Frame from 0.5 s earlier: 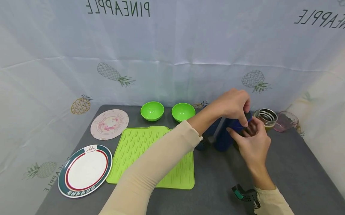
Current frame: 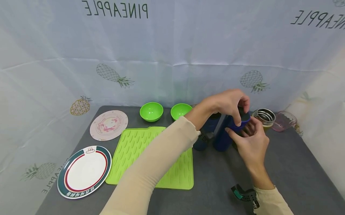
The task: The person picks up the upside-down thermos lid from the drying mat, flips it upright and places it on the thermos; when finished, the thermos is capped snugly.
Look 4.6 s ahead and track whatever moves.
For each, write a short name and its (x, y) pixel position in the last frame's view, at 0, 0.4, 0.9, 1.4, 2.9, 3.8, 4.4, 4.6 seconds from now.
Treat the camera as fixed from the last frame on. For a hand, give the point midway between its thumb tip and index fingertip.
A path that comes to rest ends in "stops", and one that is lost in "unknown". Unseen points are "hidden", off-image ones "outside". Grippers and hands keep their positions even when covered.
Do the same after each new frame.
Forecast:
left hand: (244, 120) (244, 121) (244, 118) (240, 117) (233, 96) (173, 135) (175, 151) (177, 153)
right hand: (238, 122) (237, 122) (238, 122) (238, 121) (256, 126) (268, 121) stops

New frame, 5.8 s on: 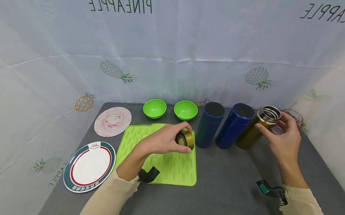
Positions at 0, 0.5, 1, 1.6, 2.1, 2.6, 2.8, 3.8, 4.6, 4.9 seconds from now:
gold thermos lid with silver top: (185, 140) (212, 127) (247, 105) (278, 102) (282, 112) (280, 112) (278, 114) stops
left hand: (191, 143) (218, 129) (249, 110) (279, 107) (280, 115) (283, 116) (284, 116) (286, 114) (286, 115) (284, 116)

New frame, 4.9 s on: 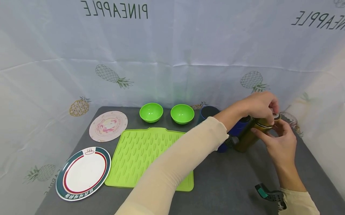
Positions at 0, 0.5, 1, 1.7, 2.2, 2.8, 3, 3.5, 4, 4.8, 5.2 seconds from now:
left hand: (278, 119) (278, 120) (279, 121) (276, 122) (285, 117) (280, 120) (277, 120) (278, 119) (279, 120) (274, 119) (276, 119)

